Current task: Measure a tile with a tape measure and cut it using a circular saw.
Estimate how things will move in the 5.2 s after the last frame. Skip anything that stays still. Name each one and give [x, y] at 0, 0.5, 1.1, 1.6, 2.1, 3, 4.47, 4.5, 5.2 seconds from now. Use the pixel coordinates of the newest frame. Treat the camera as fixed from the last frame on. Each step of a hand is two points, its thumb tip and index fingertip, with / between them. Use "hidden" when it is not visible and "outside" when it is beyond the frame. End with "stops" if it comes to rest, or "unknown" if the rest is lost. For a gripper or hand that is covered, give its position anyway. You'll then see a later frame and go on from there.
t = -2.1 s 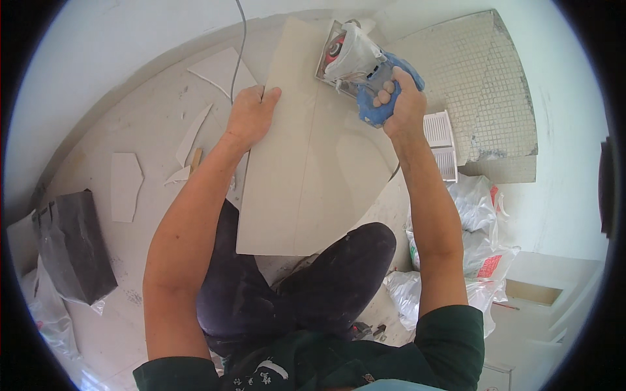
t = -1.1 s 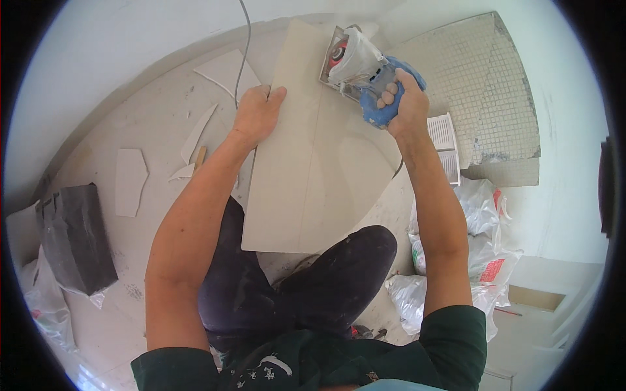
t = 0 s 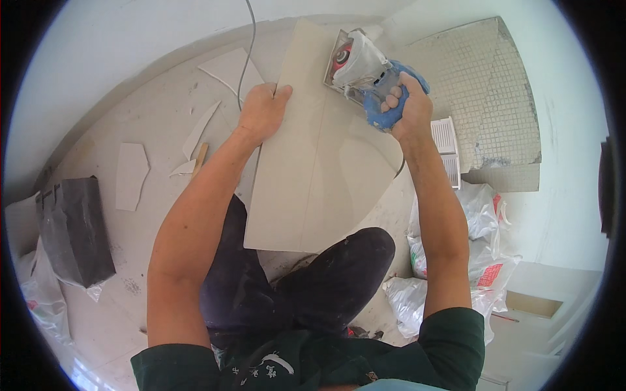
large beige tile: [314, 150] [313, 147] [313, 144] [312, 145] [312, 142] [313, 136] [316, 132] stops
left hand: [288, 88]/[278, 104] [289, 85]/[279, 102] [289, 83]/[279, 98] [287, 83]/[278, 98] [287, 79]/[277, 94] [289, 76]/[280, 91] [292, 71]/[281, 84] [292, 70]/[282, 84] [293, 66]/[284, 81]

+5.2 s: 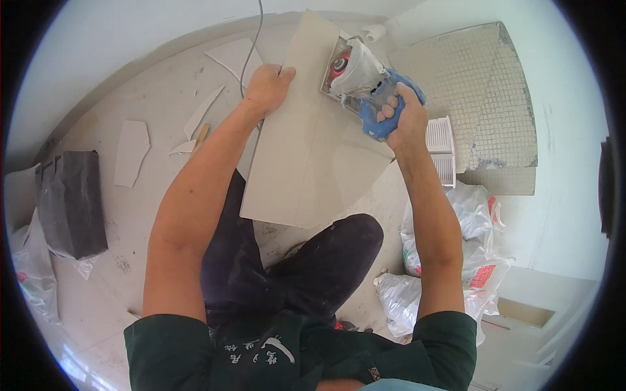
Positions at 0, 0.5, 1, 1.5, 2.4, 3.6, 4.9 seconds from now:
large beige tile: [313, 131] [312, 129] [311, 127] [310, 126] [312, 121] [311, 113] [312, 109]
left hand: [292, 70]/[283, 84] [292, 68]/[283, 82] [293, 66]/[284, 80] [293, 65]/[285, 79] [295, 60]/[287, 75] [294, 56]/[287, 69] [301, 53]/[296, 66]

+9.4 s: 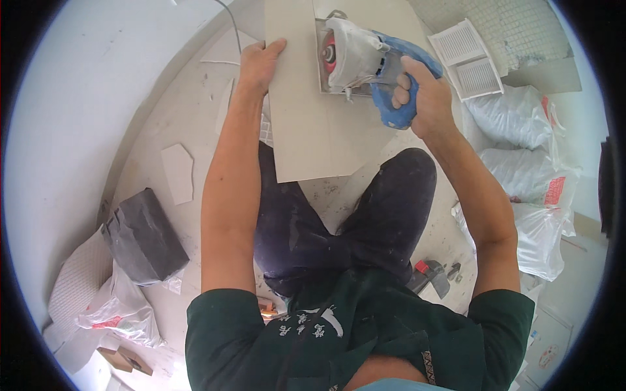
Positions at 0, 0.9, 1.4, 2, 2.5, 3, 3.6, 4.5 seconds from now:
large beige tile: [319, 92] [314, 91] [315, 89] [312, 86] [310, 82] [310, 80] [309, 77] [312, 71]
left hand: [283, 40]/[284, 47] [280, 36]/[281, 44] [282, 36]/[283, 42] [280, 33]/[281, 40] [281, 33]/[283, 40] [282, 30]/[284, 38] stops

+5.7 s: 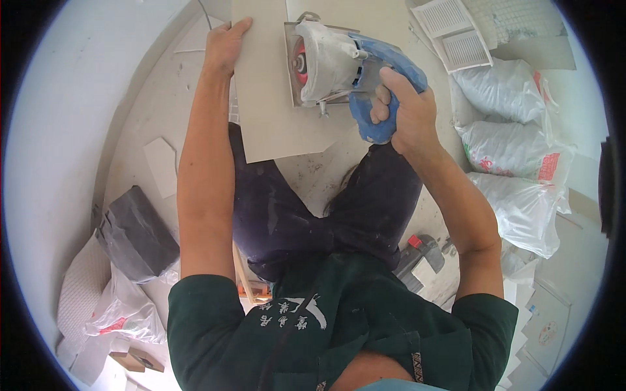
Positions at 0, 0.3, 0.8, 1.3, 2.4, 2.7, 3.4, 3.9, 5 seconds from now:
blue and grey circular saw: [350, 70] [351, 74] [351, 78] [353, 80] [352, 87] [354, 90] [352, 92] [355, 99] [355, 104]
right hand: [385, 71]/[383, 81] [384, 76]/[382, 83] [383, 78]/[379, 85] [384, 83]/[384, 97] [385, 91]/[385, 103] [386, 93]/[385, 102] [385, 98]/[384, 108] [384, 105]/[383, 114] [385, 113]/[384, 125]

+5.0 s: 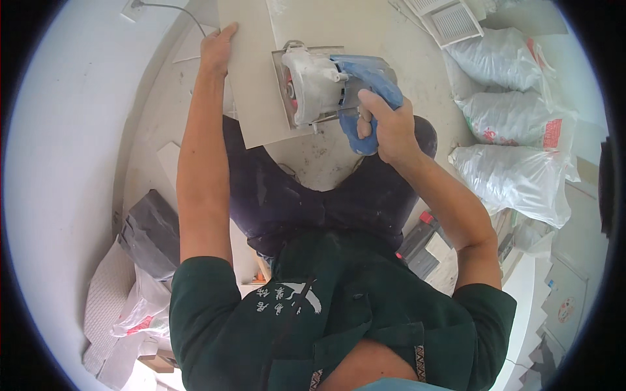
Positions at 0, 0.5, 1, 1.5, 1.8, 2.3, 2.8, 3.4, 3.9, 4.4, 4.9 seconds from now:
blue and grey circular saw: [335, 89] [336, 93] [337, 94] [338, 100] [339, 104] [338, 107] [338, 109] [339, 110] [339, 114] stops
right hand: [362, 93]/[363, 103] [362, 97]/[364, 110] [363, 101]/[362, 111] [365, 109]/[363, 118] [365, 115]/[365, 124] [365, 118]/[363, 125] [366, 123]/[365, 130] [366, 126]/[365, 135] [367, 133]/[367, 140] stops

